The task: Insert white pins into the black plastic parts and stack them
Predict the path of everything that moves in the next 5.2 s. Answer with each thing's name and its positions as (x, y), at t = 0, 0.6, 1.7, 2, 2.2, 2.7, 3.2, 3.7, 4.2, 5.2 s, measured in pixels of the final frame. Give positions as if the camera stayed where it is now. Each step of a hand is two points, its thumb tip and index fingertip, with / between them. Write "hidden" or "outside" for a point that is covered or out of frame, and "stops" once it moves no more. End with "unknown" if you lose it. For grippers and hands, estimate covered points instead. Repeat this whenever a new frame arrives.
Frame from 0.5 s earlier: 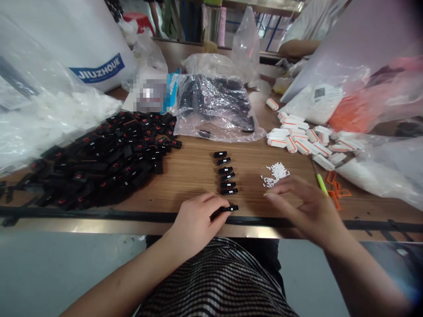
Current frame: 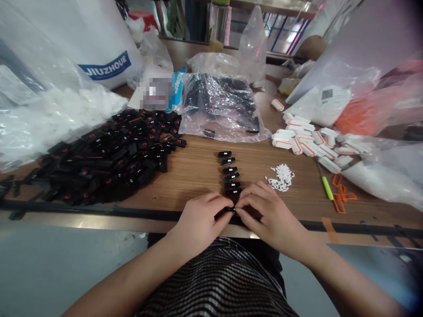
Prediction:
green-handled pick tool: (326, 185) (326, 185) (333, 183) (349, 176) (353, 169) (383, 177) (278, 206) (275, 207) (276, 206) (272, 209)
right hand: (239, 208)/(239, 212) (239, 216)/(235, 216) (337, 190)/(338, 189) (339, 178)/(341, 172) (341, 170)/(341, 167) (348, 166)/(332, 177) (270, 196)/(259, 208) (266, 195)/(256, 207) (267, 195)/(257, 206) (263, 197)/(254, 208)

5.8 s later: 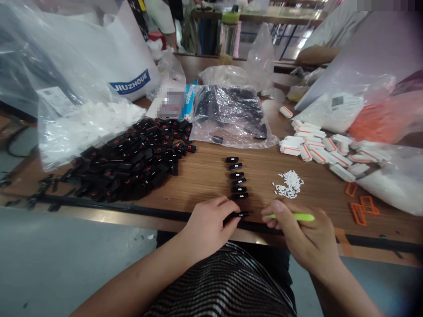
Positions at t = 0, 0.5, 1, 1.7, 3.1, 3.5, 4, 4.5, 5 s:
green-handled pick tool: (287, 217) (284, 190) (284, 192) (283, 193) (284, 199) (283, 200) (278, 198) (292, 187) (296, 187)
black plastic part: (240, 195) (241, 195) (241, 199) (241, 199) (242, 199) (241, 198) (242, 199) (245, 203) (245, 203)
left hand: (237, 218)/(240, 217) (236, 202)/(239, 199) (237, 202)/(239, 198) (238, 202)/(239, 198) (238, 202)/(240, 198) (238, 202)/(240, 198) (237, 204)/(241, 199) (237, 210)/(240, 204) (237, 197)/(240, 191)
right hand: (271, 206)/(263, 216) (274, 181)/(265, 191) (277, 180)/(266, 193) (275, 181)/(264, 194) (273, 186)/(264, 198) (273, 187)/(264, 198) (265, 190)/(260, 202) (284, 175)/(273, 186) (290, 174)/(276, 186)

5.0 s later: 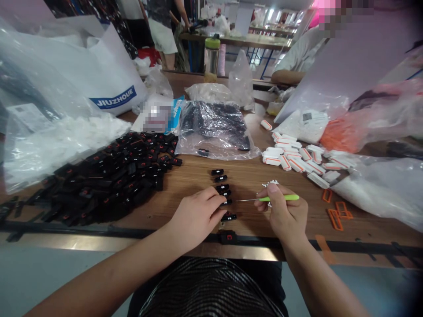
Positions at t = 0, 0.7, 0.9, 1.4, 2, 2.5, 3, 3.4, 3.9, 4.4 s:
green-handled pick tool: (275, 198) (266, 200) (264, 200) (263, 201) (257, 214) (261, 202) (261, 204) (270, 196) (258, 184) (257, 185)
left hand: (222, 210)/(225, 204) (221, 208)/(225, 204) (220, 209)/(225, 205) (221, 209)/(225, 206) (221, 210)/(225, 207) (222, 210)/(226, 207) (222, 210)/(226, 207) (223, 212)/(227, 209) (222, 198)/(222, 194) (222, 199)/(224, 196)
right hand: (269, 186)/(258, 198) (258, 188)/(249, 200) (254, 190)/(247, 200) (255, 189)/(246, 201) (242, 202)/(242, 216) (251, 192)/(245, 205) (249, 194)/(243, 206) (254, 185)/(249, 199) (250, 171)/(243, 186) (249, 173)/(243, 188)

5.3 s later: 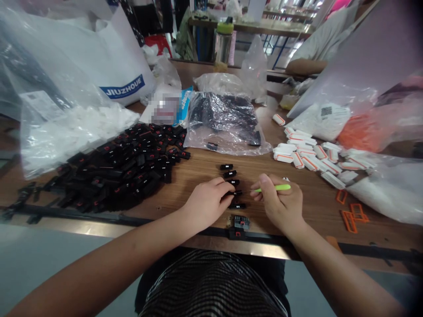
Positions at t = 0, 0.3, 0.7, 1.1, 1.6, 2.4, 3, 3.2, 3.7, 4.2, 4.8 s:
green-handled pick tool: (270, 188) (269, 188) (268, 189) (268, 197) (266, 201) (269, 190) (269, 186) (280, 179) (273, 178) (269, 179) (267, 180)
left hand: (230, 196)/(234, 194) (230, 196)/(234, 194) (231, 196)/(234, 193) (231, 197)/(234, 194) (231, 198)/(234, 195) (231, 198)/(234, 196) (232, 199)/(234, 195) (233, 203)/(237, 198) (230, 185)/(230, 182) (230, 188)/(230, 186) (230, 188)/(230, 186)
right hand: (260, 177)/(252, 190) (260, 177)/(251, 190) (258, 179)/(251, 192) (254, 187)/(249, 198) (250, 189)/(248, 202) (257, 179)/(250, 193) (258, 174)/(253, 190) (269, 167)/(261, 182) (265, 165)/(258, 178) (260, 167)/(253, 181) (259, 168)/(252, 182)

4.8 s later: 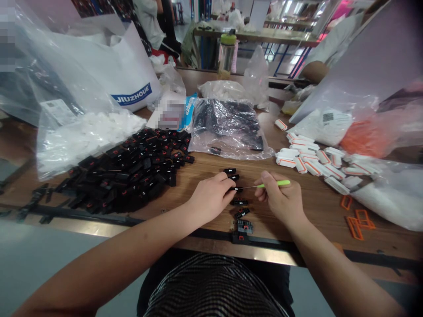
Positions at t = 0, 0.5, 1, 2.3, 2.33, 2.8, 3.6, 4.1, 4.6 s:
green-handled pick tool: (270, 184) (277, 183) (270, 185) (268, 189) (267, 189) (280, 187) (270, 176) (268, 177) (266, 176)
right hand: (263, 172)/(255, 186) (266, 171)/(258, 185) (262, 172)/(254, 187) (259, 178)/(253, 191) (258, 178)/(252, 191) (269, 173)/(260, 187) (264, 164)/(256, 178) (261, 164)/(254, 177) (259, 164)/(252, 178)

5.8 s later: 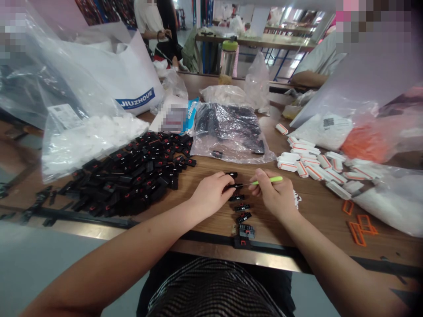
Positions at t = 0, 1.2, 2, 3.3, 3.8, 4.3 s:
green-handled pick tool: (264, 181) (261, 186) (280, 171) (262, 172) (261, 173) (261, 176)
left hand: (233, 190)/(233, 188) (233, 189)/(233, 188) (228, 180)/(230, 175) (231, 179)/(234, 175) stops
right hand: (257, 169)/(251, 182) (249, 180)/(248, 191) (271, 158)/(265, 172) (255, 160)/(250, 172) (254, 161)/(248, 174) (253, 165)/(246, 176)

